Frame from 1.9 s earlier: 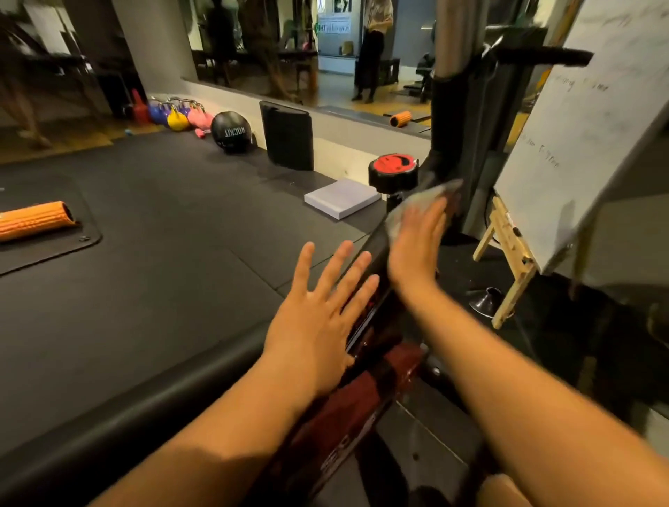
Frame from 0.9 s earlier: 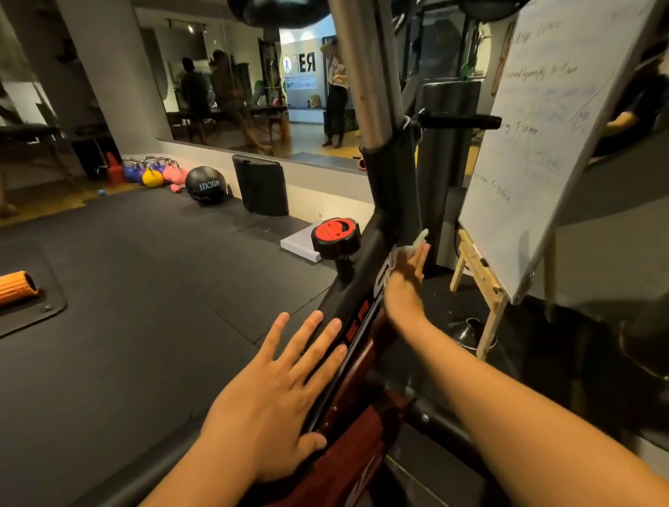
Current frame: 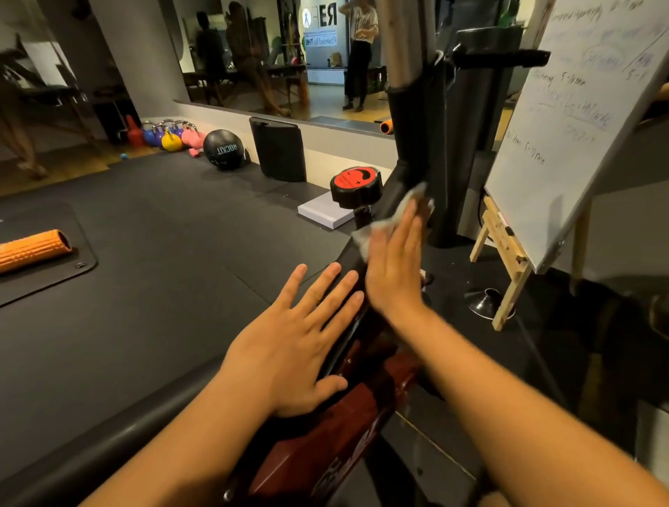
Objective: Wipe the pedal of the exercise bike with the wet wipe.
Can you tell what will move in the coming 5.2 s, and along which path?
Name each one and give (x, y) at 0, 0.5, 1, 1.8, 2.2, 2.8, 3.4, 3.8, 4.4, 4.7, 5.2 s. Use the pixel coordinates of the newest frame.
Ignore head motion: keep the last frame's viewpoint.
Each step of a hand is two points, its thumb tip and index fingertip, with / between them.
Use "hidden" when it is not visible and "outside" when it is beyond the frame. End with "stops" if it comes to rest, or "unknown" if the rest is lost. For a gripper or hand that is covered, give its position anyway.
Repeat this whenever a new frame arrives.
white wet wipe: (391, 222) (387, 209) (359, 322) (414, 220) (414, 139) (403, 125) (386, 257) (387, 234) (358, 300) (237, 333) (282, 325)
left hand: (359, 376)/(366, 285) (352, 365)/(336, 308) (348, 351)/(340, 303) (356, 352)/(354, 280) (356, 350)/(350, 274) (355, 349)/(351, 273) (351, 335)/(348, 265) (349, 325)/(337, 259) (299, 356)/(278, 286) (185, 480)/(170, 393) outside/(30, 455)
right hand: (376, 225)/(406, 198) (357, 228)/(378, 182) (297, 359)/(349, 318) (390, 238)/(398, 224) (387, 151)/(421, 133) (394, 130)/(393, 125) (360, 277)/(397, 239) (361, 244)/(409, 217) (339, 314)/(377, 279) (202, 385)/(212, 333) (258, 371)/(271, 314)

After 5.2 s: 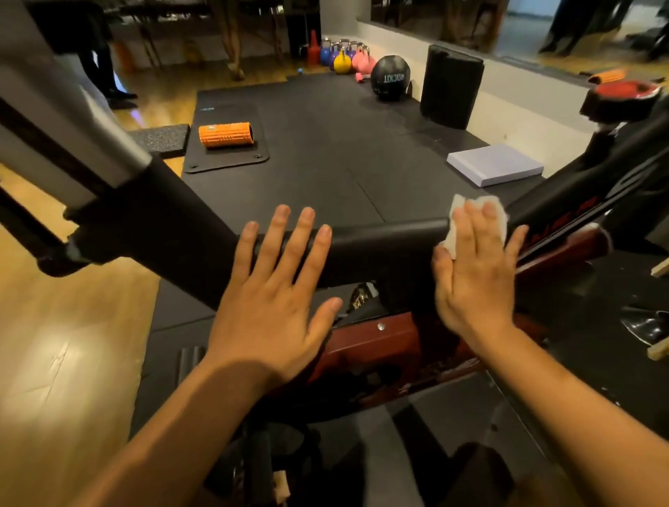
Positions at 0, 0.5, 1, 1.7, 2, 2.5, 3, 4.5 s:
white wet wipe: (476, 217) (486, 220) (551, 188) outside outside outside outside (571, 227)
left hand: (335, 290)/(320, 222) (298, 313)/(272, 239) (401, 299)/(386, 216) (525, 269)/(539, 185) (522, 279)/(517, 200) (535, 269)/(532, 188) (530, 268)/(536, 186) (511, 272)/(531, 188)
right hand: (444, 245)/(465, 208) (454, 250)/(478, 208) (543, 232)/(532, 190) outside outside outside outside (534, 255)/(540, 253)

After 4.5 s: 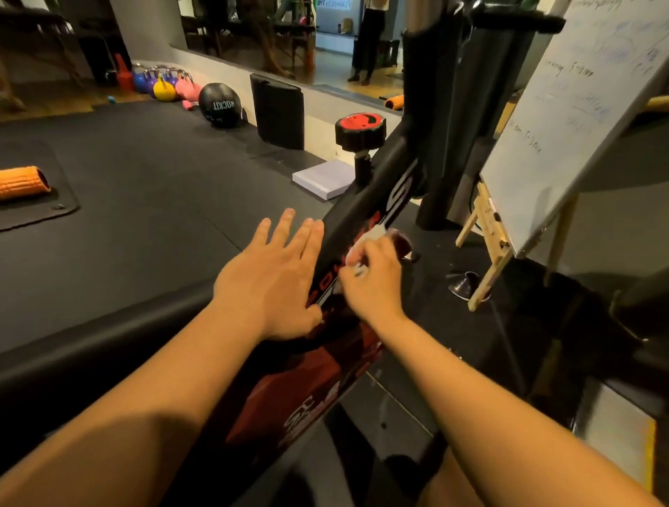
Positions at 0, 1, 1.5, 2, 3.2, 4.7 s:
white wet wipe: (368, 240) (383, 249) (383, 247) (373, 277) (338, 295) (365, 319)
left hand: (326, 301)/(320, 214) (330, 295)/(320, 212) (329, 295)/(318, 213) (329, 291)/(318, 211) (328, 291)/(317, 212) (351, 352)/(360, 296)
right hand: (349, 273)/(351, 270) (384, 250)/(379, 243) (381, 286)/(372, 255) (366, 299)/(366, 276) (355, 293)/(348, 286) (367, 297)/(373, 297)

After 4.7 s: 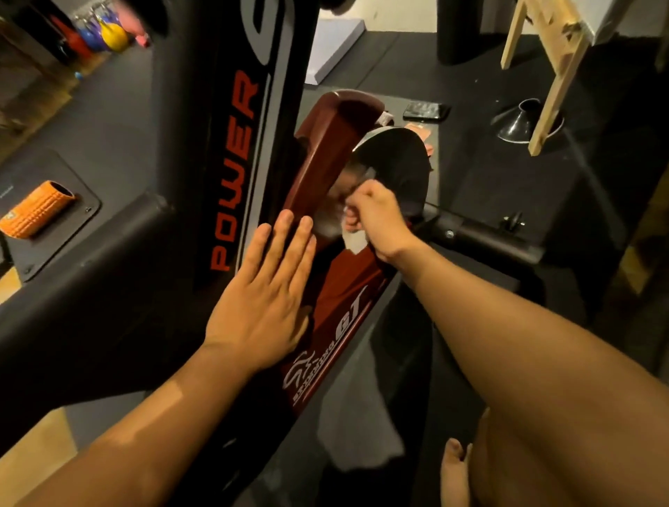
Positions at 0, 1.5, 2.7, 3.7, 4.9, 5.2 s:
white wet wipe: (354, 235) (350, 207) (364, 200) (400, 198) (423, 195) (424, 186)
left hand: (322, 297)/(303, 223) (327, 293)/(309, 219) (326, 266)/(327, 199) (388, 244)/(383, 189) (400, 251)/(400, 213) (398, 251)/(401, 210)
right hand: (351, 206)/(355, 205) (330, 227)/(360, 178) (341, 217)/(354, 205) (414, 136)/(403, 163) (425, 184)/(415, 183) (424, 170)/(419, 174)

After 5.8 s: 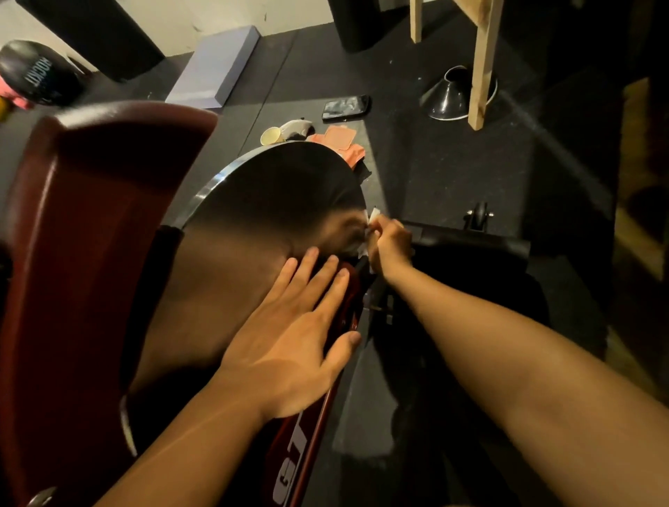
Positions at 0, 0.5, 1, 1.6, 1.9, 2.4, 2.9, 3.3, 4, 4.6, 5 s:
white wet wipe: (372, 225) (383, 283) (387, 289) (410, 222) (404, 263) (403, 245) (472, 268) (504, 245) (435, 314) (343, 405) (320, 401)
left hand: (361, 320)/(351, 251) (363, 326)/(352, 253) (364, 327)/(355, 254) (365, 325)/(355, 253) (363, 326)/(355, 255) (365, 325)/(356, 258) (361, 331)/(359, 252) (362, 333)/(358, 255) (360, 330)/(357, 258) outside/(206, 460) outside
right hand: (375, 225)/(365, 235) (369, 283)/(353, 285) (354, 280)/(352, 284) (418, 260)/(422, 237) (422, 280)/(417, 270) (397, 261)/(404, 214) (486, 264)/(482, 233) (492, 265)/(522, 256) unknown

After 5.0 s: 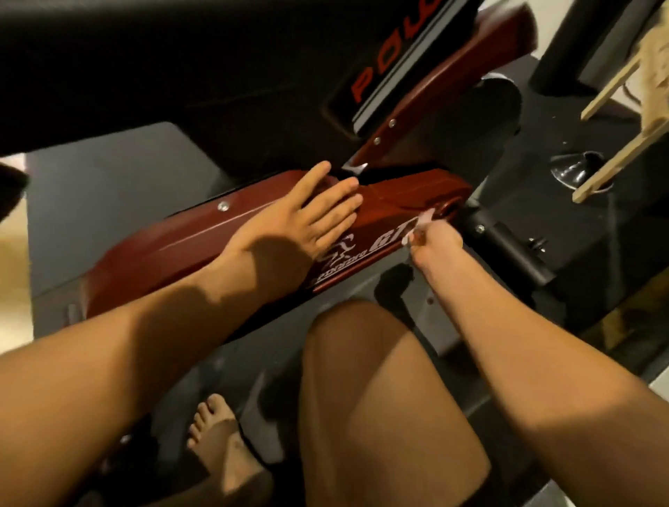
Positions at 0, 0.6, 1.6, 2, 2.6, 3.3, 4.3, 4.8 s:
white wet wipe: (417, 230) (295, 280) (202, 205) (168, 231) (122, 253) (371, 192) (212, 299) (213, 335)
black bike pedal with toe cage and strap: hidden (42, 463) (42, 463) (42, 463) (28, 448) outside outside outside
left hand: (322, 252)/(360, 205) (232, 275)/(235, 188) (166, 284)/(142, 196) (47, 272)/(81, 235) outside (172, 355)/(116, 260) (152, 380)/(116, 264) (146, 381)/(112, 263)
right hand: (418, 225)/(411, 227) (306, 257)/(304, 260) (171, 291)/(156, 260) (170, 281)/(171, 271) (158, 320)/(102, 296) (340, 203)/(365, 174) (203, 344)/(176, 308) (160, 363)/(163, 347)

